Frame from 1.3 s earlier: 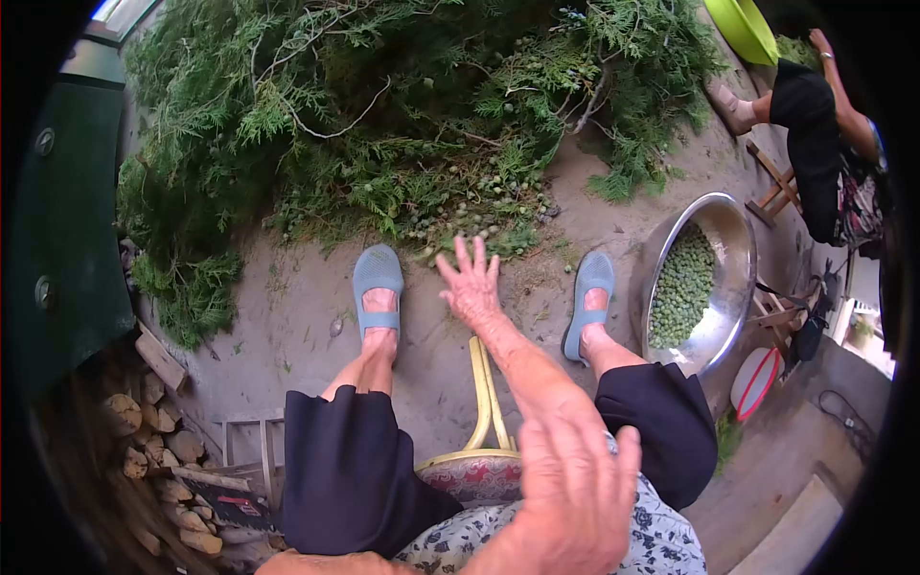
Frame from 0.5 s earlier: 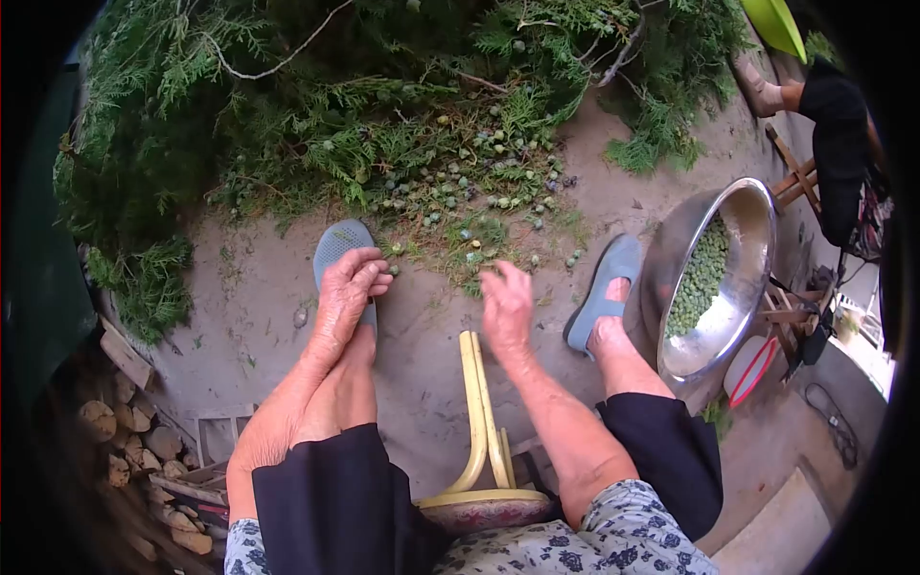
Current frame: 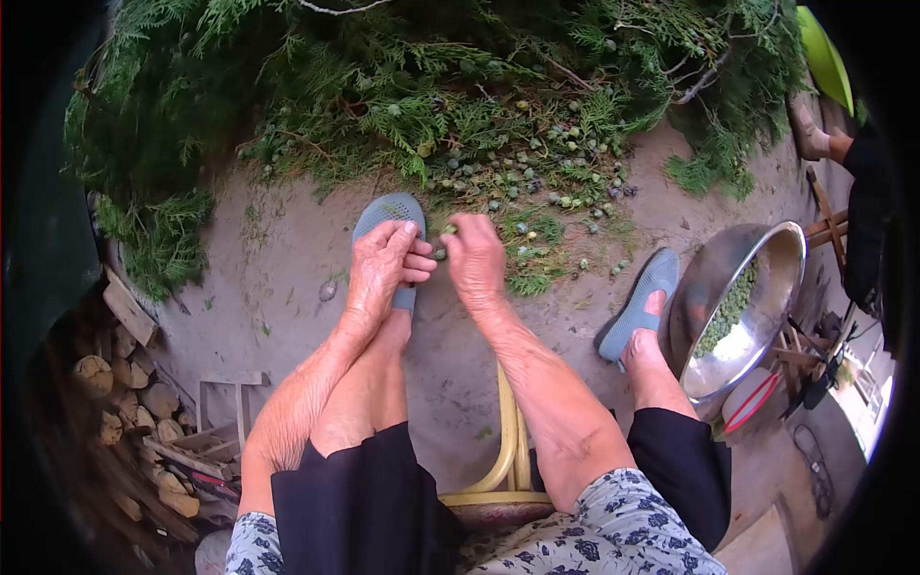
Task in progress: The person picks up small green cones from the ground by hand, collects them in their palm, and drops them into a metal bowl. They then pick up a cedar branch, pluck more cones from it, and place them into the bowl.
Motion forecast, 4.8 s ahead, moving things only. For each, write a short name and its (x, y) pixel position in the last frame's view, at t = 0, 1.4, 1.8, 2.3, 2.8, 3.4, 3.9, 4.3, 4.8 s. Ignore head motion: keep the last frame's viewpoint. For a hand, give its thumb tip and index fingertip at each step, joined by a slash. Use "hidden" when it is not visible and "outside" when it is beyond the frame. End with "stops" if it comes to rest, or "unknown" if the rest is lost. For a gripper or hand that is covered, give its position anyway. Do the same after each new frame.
handful of small green cones: hidden hidden (393, 267) (401, 263) (425, 259) (413, 256) stops
left hand: (412, 225)/(419, 232) (429, 268)/(423, 229) (397, 237)/(411, 238) (404, 230)/(420, 242) (422, 232)/(439, 246) (379, 212)/(435, 235) (396, 222)/(428, 233) (422, 248)/(428, 250) (413, 244)/(423, 244)
right hand: (451, 238)/(453, 218) (456, 248)/(457, 239) (450, 264)/(450, 249) (489, 222)/(492, 210) (478, 238)/(481, 231) (467, 238)/(473, 228) (431, 251)/(429, 242) (482, 255)/(485, 249) (434, 202)/(433, 184)

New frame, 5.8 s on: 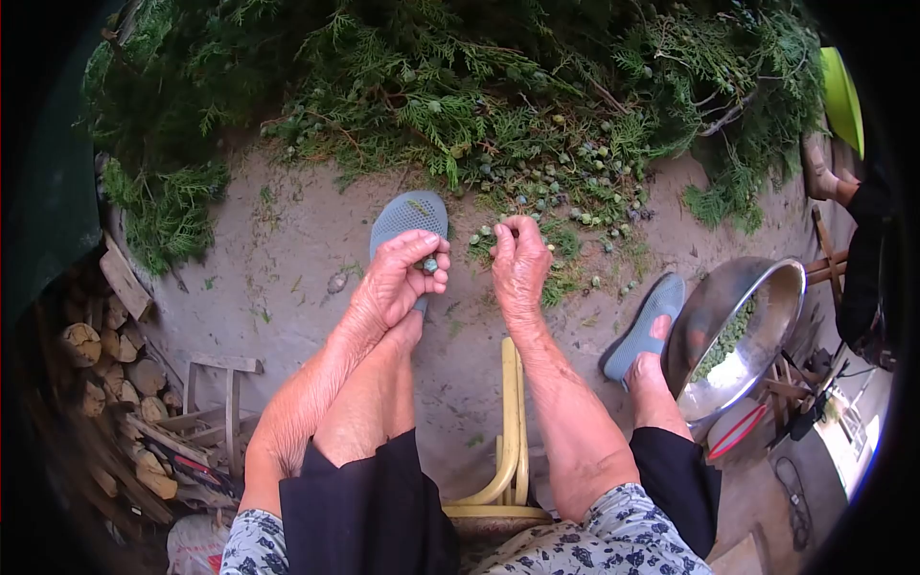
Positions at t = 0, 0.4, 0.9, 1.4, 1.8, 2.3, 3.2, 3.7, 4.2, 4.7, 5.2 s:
left hand: (432, 235)/(441, 246) (433, 236)/(440, 247) (440, 242)/(447, 243) (456, 255)/(457, 252) (428, 255)/(433, 241) (413, 222)/(426, 236) (431, 238)/(443, 247) (435, 234)/(449, 245) (433, 233)/(449, 244) stops
right hand: (499, 231)/(501, 225) (500, 234)/(501, 225) (500, 235)/(505, 228) (470, 247)/(467, 248) (487, 262)/(488, 248) (460, 245)/(455, 225) (529, 261)/(533, 247) (500, 242)/(504, 229) (524, 222)/(531, 211) (528, 233)/(535, 228) (502, 247)/(504, 236)

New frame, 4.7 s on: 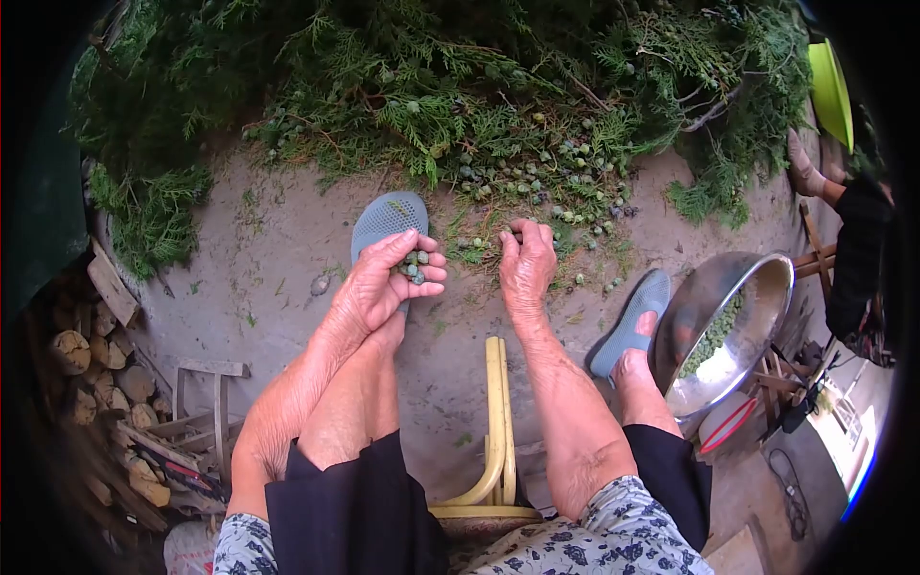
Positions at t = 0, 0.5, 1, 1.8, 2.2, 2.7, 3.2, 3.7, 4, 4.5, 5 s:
handful of small green cones: (413, 266) (410, 268) (418, 272) (415, 261) (403, 262) (407, 267) (410, 264) (419, 269) (418, 266) (430, 272) (426, 273)
left hand: (410, 230)/(429, 244) (409, 230)/(427, 245) (436, 253)/(441, 253) (415, 262)/(426, 251) (400, 226)/(418, 242) (410, 233)/(421, 246) (412, 231)/(426, 242) (422, 236)/(434, 246) (421, 233)/(435, 242) (438, 241)/(449, 253) (433, 237)/(447, 251)
right hand: (510, 232)/(516, 227) (483, 246)/(485, 235) (463, 270)/(465, 251) (463, 263)/(470, 245) (455, 274)/(465, 260) (481, 252)/(491, 242) (472, 258)/(482, 248) (532, 229)/(539, 223) (488, 265)/(490, 259) (561, 225)/(567, 212) (552, 217)/(563, 212)

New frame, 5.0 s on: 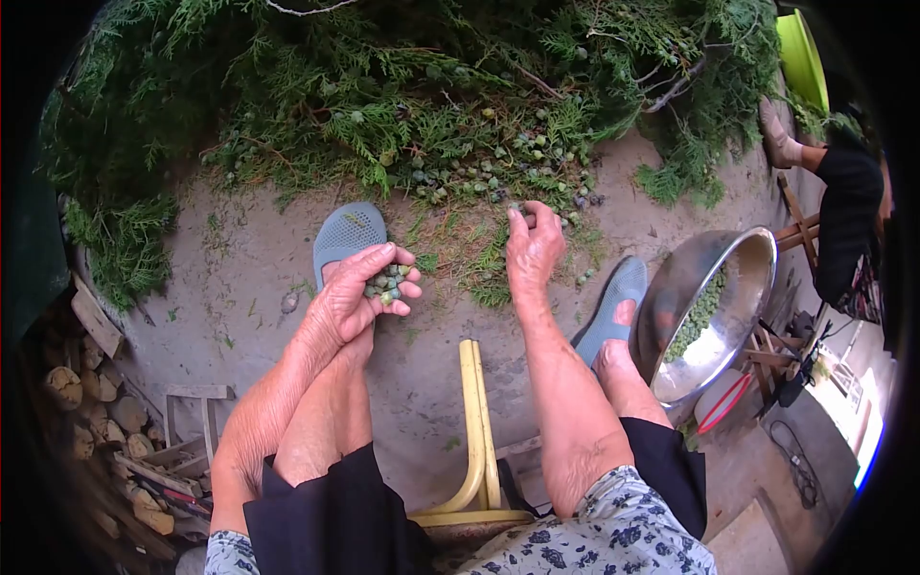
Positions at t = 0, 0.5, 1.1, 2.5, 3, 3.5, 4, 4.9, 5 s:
right hand: (513, 213)/(524, 207) (516, 243)/(520, 234) (575, 239)/(583, 230) (462, 275)/(468, 260) (552, 245)/(560, 228) (563, 264)/(568, 260) (566, 222)/(575, 213) (558, 218)/(566, 203) (559, 216)/(567, 203)

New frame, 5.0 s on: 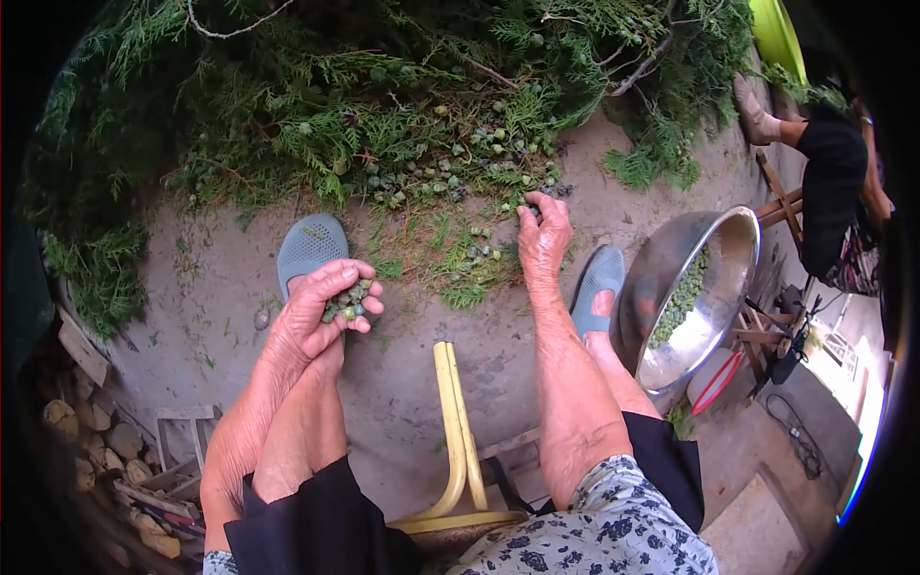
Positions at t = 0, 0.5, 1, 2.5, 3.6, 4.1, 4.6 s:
right hand: (526, 210)/(533, 196) (458, 259)/(464, 245) (392, 284)/(397, 267) (406, 281)/(412, 268) (384, 304)/(392, 286) (499, 262)/(506, 253) (484, 265)/(490, 256)

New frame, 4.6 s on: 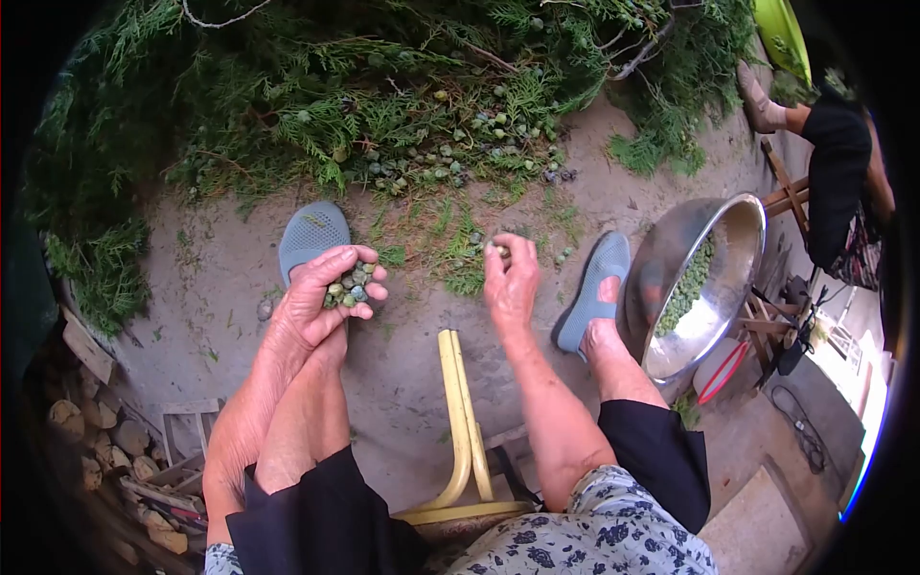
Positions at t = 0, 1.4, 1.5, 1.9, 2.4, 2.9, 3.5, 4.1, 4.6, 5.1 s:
right hand: (487, 251)/(494, 242) (406, 290)/(410, 272) (482, 277)/(487, 266) (522, 274)/(531, 264) (461, 248)/(460, 223) (530, 230)/(537, 222) (485, 255)/(492, 241) (349, 312)/(354, 291) (334, 291)/(333, 272) (424, 254)/(431, 238)

